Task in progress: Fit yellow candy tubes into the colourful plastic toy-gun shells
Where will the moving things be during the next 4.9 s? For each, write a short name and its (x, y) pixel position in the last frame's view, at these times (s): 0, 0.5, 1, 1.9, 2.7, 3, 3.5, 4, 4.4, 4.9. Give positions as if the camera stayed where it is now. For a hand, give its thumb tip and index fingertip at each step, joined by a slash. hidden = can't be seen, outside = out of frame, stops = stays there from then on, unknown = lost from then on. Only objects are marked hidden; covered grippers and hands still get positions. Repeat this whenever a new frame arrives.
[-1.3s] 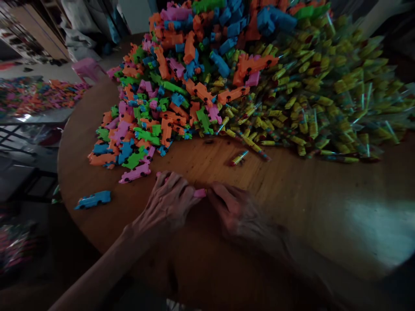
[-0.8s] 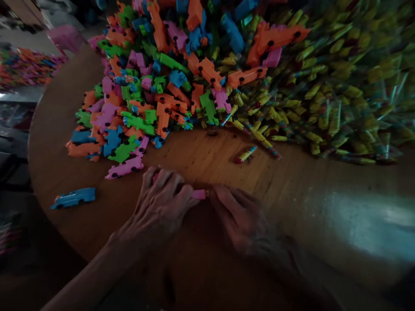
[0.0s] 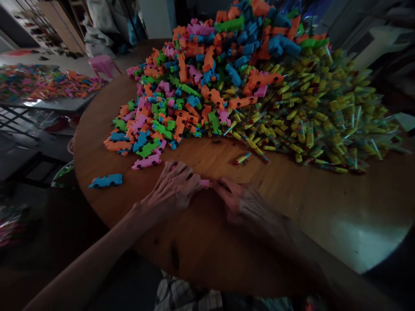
pink toy-gun shell: (204, 184) (204, 184) (204, 185) (186, 177) hidden hidden hidden hidden hidden hidden
yellow candy tube: (212, 184) (212, 184) (212, 184) (205, 173) hidden hidden hidden hidden hidden hidden
pink toy-gun shell: hidden (168, 167) (168, 167) (168, 167) (168, 167) (174, 169) (193, 179) (203, 176) stops
yellow candy tube: (243, 158) (243, 158) (243, 158) (243, 158) (243, 158) (243, 158) (232, 155) (217, 176) hidden hidden
left hand: (201, 185)/(195, 186) (201, 186)/(194, 188) (203, 186)/(195, 187) (179, 182)/(180, 181) (156, 195)/(144, 181) (176, 180)/(173, 174) (194, 188)/(196, 179) (203, 184)/(206, 181) (204, 183)/(205, 183) (200, 183)/(204, 177)
right hand: (225, 196)/(211, 188) (226, 194)/(209, 183) (213, 186)/(211, 191) (240, 193)/(234, 177) unknown

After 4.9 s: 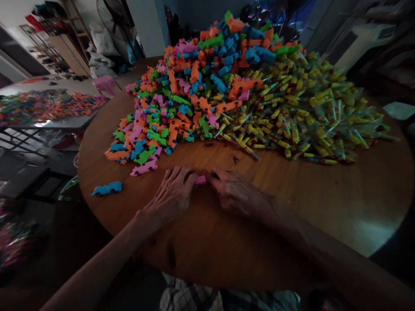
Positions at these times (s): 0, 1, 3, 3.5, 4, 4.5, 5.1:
pink toy-gun shell: (200, 180) (195, 181) (58, 230) hidden hidden hidden hidden
yellow candy tube: hidden (207, 179) (40, 218) hidden hidden hidden hidden
blue toy-gun shell: (107, 188) (107, 188) (107, 188) (124, 188) (189, 179) (199, 177) (204, 176)
yellow candy tube: (248, 149) (248, 149) (248, 149) (244, 149) (254, 158) (227, 175) (213, 175)
left hand: (194, 184)/(198, 179) (193, 185)/(196, 179) (53, 222)/(39, 216) (125, 191)/(123, 186) (188, 183)/(189, 175) (199, 181)/(199, 180) (203, 179)/(204, 177)
right hand: (219, 191)/(208, 185) (218, 186)/(211, 177) unknown

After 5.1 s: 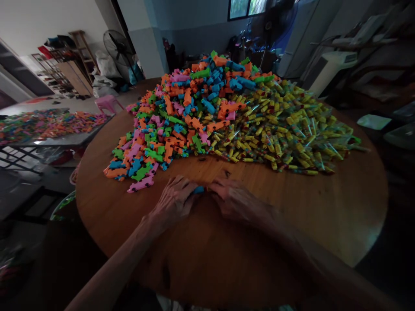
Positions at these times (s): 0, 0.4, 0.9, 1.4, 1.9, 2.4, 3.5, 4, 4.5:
blue toy-gun shell: (198, 190) (200, 190) (201, 190) (202, 192) (199, 192) (197, 191) (189, 201) hidden hidden
left hand: (197, 193)/(199, 191) (199, 192)/(202, 189) (198, 192)/(201, 190) (193, 194)/(202, 186) (196, 195)/(203, 182) (194, 197)/(200, 182) (184, 205)/(190, 197) (85, 231)/(68, 220) (140, 194)/(136, 194)
right hand: (215, 195)/(208, 193) (218, 196)/(210, 194) (215, 197)/(208, 193) (219, 204)/(208, 196) stops

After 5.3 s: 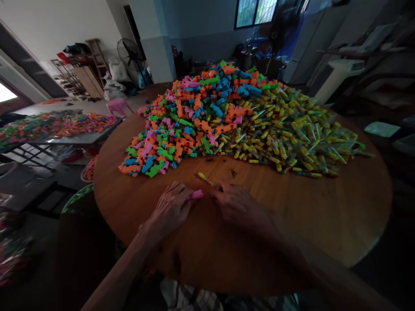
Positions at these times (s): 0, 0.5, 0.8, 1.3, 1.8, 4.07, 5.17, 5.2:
yellow candy tube: (205, 178) (205, 178) (205, 178) (205, 178) (205, 178) (203, 183) (209, 188) (209, 188)
green toy-gun shell: (156, 169) (156, 169) (156, 169) (156, 169) (156, 169) (156, 169) (199, 188) (199, 188)
left hand: (194, 199)/(195, 197) (194, 198)/(195, 200) (193, 198)/(195, 200) (195, 196)/(197, 196) (195, 194)/(199, 195) (151, 179)/(151, 166) (192, 186)/(189, 190) (191, 186)/(189, 189)
right hand: (221, 201)/(215, 199) (213, 197)/(209, 196) (213, 197)/(207, 194) (213, 196)/(208, 195) (217, 201)/(208, 196) (209, 186)/(209, 189) (214, 195)/(212, 194) (214, 196)/(212, 194)

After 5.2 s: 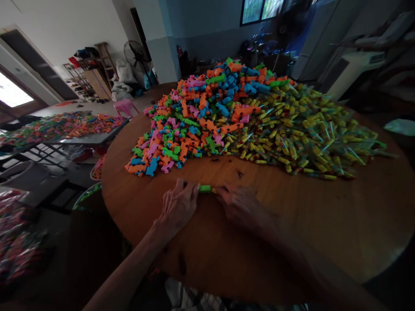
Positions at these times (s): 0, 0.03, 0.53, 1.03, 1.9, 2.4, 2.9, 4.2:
left hand: (197, 187)/(194, 190) (196, 187)/(194, 190) (200, 197)/(211, 184) (202, 195)/(212, 186) (196, 199)/(209, 184) (204, 195)/(210, 185) (195, 201)/(208, 181) (103, 205)/(91, 199)

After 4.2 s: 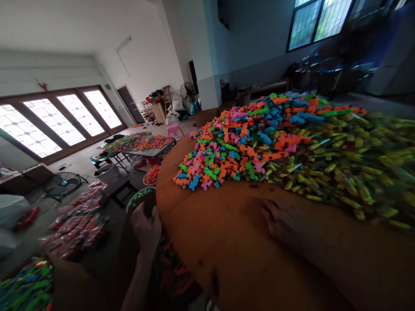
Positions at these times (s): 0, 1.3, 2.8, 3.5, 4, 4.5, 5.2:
blue toy-gun shell: (194, 182) (231, 199) (234, 210) (244, 211) (247, 209) stops
yellow candy tube: hidden (263, 183) (260, 205) (256, 212) (256, 211) (257, 213) hidden
left hand: (162, 203)/(155, 197) (232, 202)/(233, 193) (229, 207)/(235, 199) (237, 210)/(246, 205) (239, 209)/(247, 204) (242, 209)/(247, 205) (234, 216)/(246, 200)
right hand: (266, 208)/(265, 203) (272, 195)/(265, 190) (267, 212)/(262, 209) (264, 220)/(255, 214) (265, 221)/(256, 217) (261, 218)/(256, 218) (263, 229)/(259, 228)

